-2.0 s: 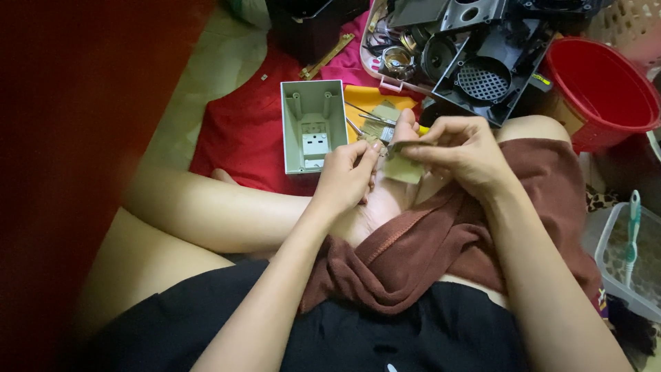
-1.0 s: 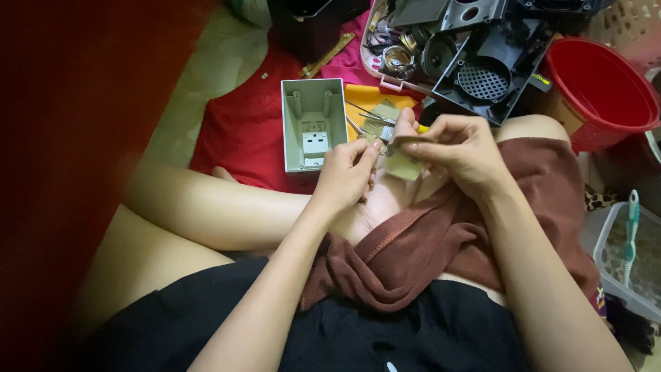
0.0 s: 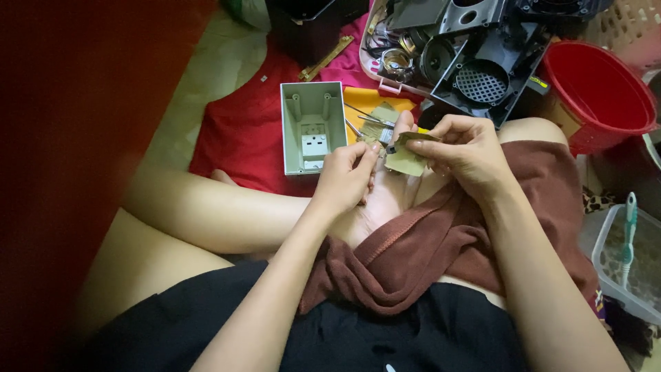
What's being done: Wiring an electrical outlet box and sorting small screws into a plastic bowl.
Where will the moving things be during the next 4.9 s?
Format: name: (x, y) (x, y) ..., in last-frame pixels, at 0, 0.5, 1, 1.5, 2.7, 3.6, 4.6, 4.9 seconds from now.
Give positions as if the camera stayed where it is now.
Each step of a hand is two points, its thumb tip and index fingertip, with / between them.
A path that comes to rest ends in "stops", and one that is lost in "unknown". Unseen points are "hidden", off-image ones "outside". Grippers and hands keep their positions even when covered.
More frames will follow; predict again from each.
black and red terminal with wires: (390, 152) (391, 155) (392, 159) (393, 163) (395, 166) hidden (396, 162) (392, 139)
piece of sandpaper: (408, 155) (405, 162) (400, 166) (409, 152) (412, 150) (400, 160) (413, 137) (439, 114)
left hand: (374, 149)/(375, 176) (373, 149)/(375, 175) (373, 146)/(375, 174) (375, 146)/(376, 175) (374, 148)/(375, 176) (373, 148)/(376, 176) (374, 148)/(375, 175) (383, 147)/(383, 158)
right hand: (416, 148)/(425, 142) (413, 155)/(422, 146) (407, 160)/(418, 149) (416, 145)/(429, 138) (421, 142)/(432, 135) (404, 156)/(411, 135) (418, 132)/(430, 114) (449, 105)/(458, 94)

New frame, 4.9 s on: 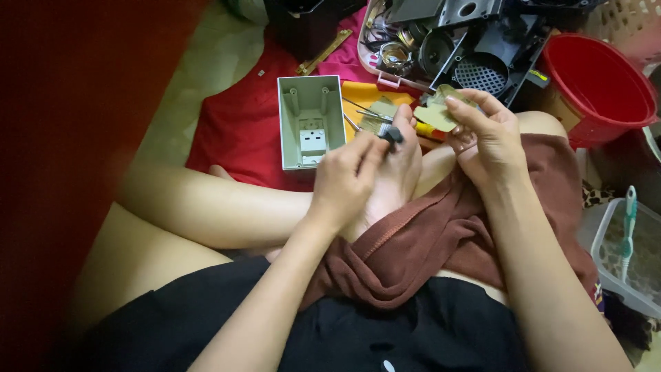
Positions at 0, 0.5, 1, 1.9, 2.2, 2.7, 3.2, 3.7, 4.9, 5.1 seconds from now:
black and red terminal with wires: (391, 135) (386, 147) (381, 147) (391, 176) (392, 174) (393, 170) (389, 173) (390, 174) (384, 162) (396, 166)
piece of sandpaper: (439, 111) (422, 127) (404, 142) (407, 142) (408, 149) (406, 147) (401, 152) (401, 153) (403, 146) (401, 146)
left hand: (382, 143)/(382, 154) (374, 139)/(375, 157) (368, 138)/(372, 159) (375, 190)/(365, 202) (372, 188)/(365, 196) (374, 176)/(366, 195) (373, 176)/(362, 194) (369, 177)/(361, 197) (363, 145)/(365, 172) (381, 162)/(372, 187)
right hand: (449, 101)/(458, 90) (429, 120)/(433, 104) (406, 140)/(410, 122) (413, 137)/(416, 114) (410, 143)/(411, 108) (411, 142)/(413, 105) (404, 146)/(404, 112) (406, 149)/(407, 114) (404, 142)/(408, 116) (401, 143)/(405, 114)

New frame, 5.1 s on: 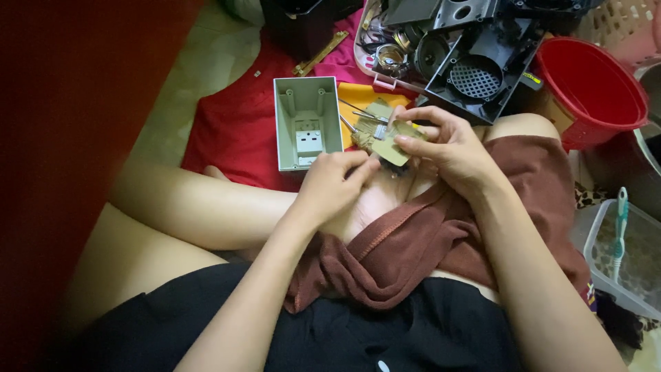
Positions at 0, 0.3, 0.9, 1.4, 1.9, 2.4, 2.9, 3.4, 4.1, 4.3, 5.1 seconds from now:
black and red terminal with wires: (390, 165) (379, 160) (365, 143) (394, 156) (370, 148) (387, 163) (397, 200) (409, 206) (418, 207) (418, 210) (424, 211)
piece of sandpaper: (396, 145) (402, 138) (408, 120) (469, 93) stops
left hand: (375, 161)/(367, 186) (364, 147)/(361, 174) (349, 127)/(356, 152) (376, 141)/(380, 167) (353, 130)/(359, 152) (356, 149)/(353, 174) (360, 168)/(358, 184) (355, 175)/(362, 187) (348, 192)/(349, 199) (346, 197)/(347, 201) (355, 204)/(357, 197)
right hand: (396, 142)/(400, 113) (405, 135)/(409, 110) (420, 113)/(430, 100) (491, 83)/(520, 84) (351, 169)/(360, 116) (379, 180)/(387, 150) (402, 200)/(384, 159) (379, 174)/(375, 169) (382, 186)/(379, 183) (381, 189)/(379, 184) (383, 185)/(379, 197)

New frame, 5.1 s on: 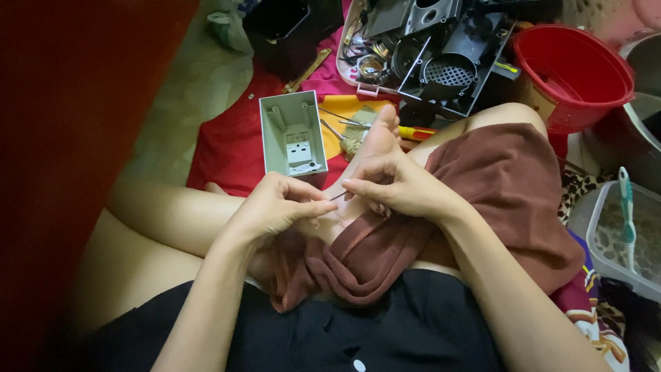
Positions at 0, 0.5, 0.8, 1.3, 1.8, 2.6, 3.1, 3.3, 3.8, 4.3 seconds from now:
gray plastic box housing: (292, 133) (292, 133) (292, 133) (292, 133) (292, 133) (292, 133) (292, 133) (292, 133) (288, 128) (273, 131)
black and red terminal with wires: (393, 207) (400, 211) (402, 211) (403, 212) (404, 211) (414, 184) stops
left hand: (328, 206)/(331, 200) (334, 211)/(338, 206) (325, 219)/(333, 215) (323, 221)/(328, 221) (325, 215)/(329, 217) (335, 155)/(308, 133) (343, 170)/(318, 155) (335, 170)/(319, 160) (343, 127)/(308, 140) (308, 129)/(303, 125)
right hand: (349, 186)/(348, 197) (352, 187)/(355, 198) (356, 183)/(356, 194) (356, 187)/(353, 196) (358, 187)/(353, 196) (387, 124)/(381, 145) (388, 122)/(383, 145) (385, 125)/(381, 146) stops

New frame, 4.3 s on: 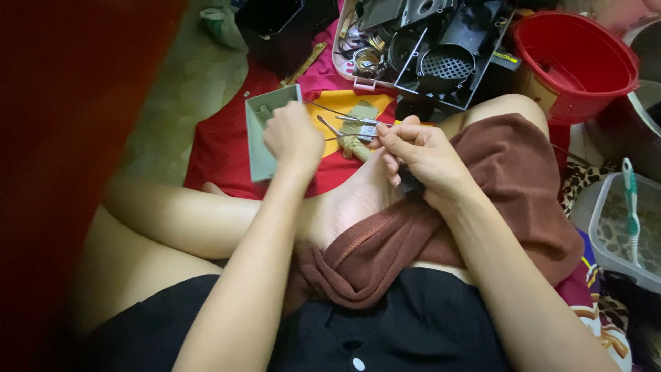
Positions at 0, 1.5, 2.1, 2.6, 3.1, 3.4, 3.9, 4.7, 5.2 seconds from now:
gray plastic box housing: (273, 130) (281, 127) (282, 129) (283, 129) (278, 130) (274, 127) (271, 129) (278, 131) (285, 136)
black and red terminal with wires: (409, 180) (386, 155) (390, 139) (404, 129) (415, 129) (380, 178) (360, 195) (353, 194) (350, 191)
left hand: (306, 126)/(301, 122) (235, 125)/(253, 126) (237, 124)/(256, 128) (238, 125)/(257, 128) (235, 124)/(254, 127) (232, 123)/(242, 126) (225, 125)/(236, 121) (232, 116)/(244, 114) (240, 115)/(256, 114)
right hand: (380, 123)/(377, 144) (420, 107)/(410, 120) (415, 114)/(411, 119) (420, 115)/(416, 113) (418, 122)/(406, 101) (358, 151)/(352, 140) (335, 174)/(330, 159) stops

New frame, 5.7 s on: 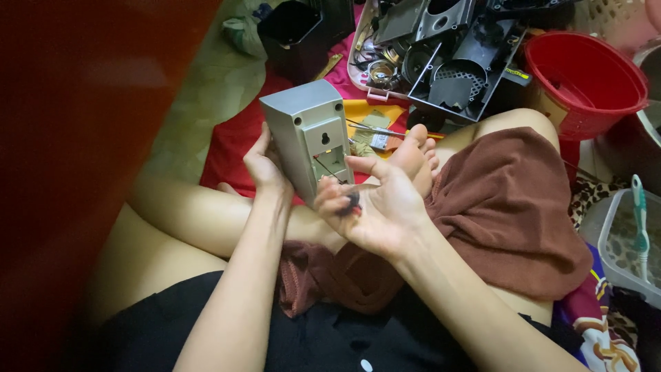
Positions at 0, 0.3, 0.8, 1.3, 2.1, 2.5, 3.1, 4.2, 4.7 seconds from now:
black and red terminal with wires: (348, 204) (342, 193) (338, 189) (353, 166) (338, 187) (340, 182) (341, 168) (338, 144) (318, 140)
left hand: (261, 116)/(277, 121) (260, 120)/(275, 124) (260, 119)/(276, 123) (255, 124)/(269, 122) (258, 122)/(268, 122) (257, 124)/(269, 122) (257, 134)/(276, 122) (269, 132)/(283, 135) (269, 134)/(283, 139)
right hand: (351, 155)/(328, 173) (338, 165)/(326, 173) (344, 152)/(328, 180) (357, 154)/(326, 178) (345, 151)/(323, 180) (333, 159)/(322, 172) (364, 141)/(320, 170) (361, 115)/(321, 154) (335, 107)/(327, 167)

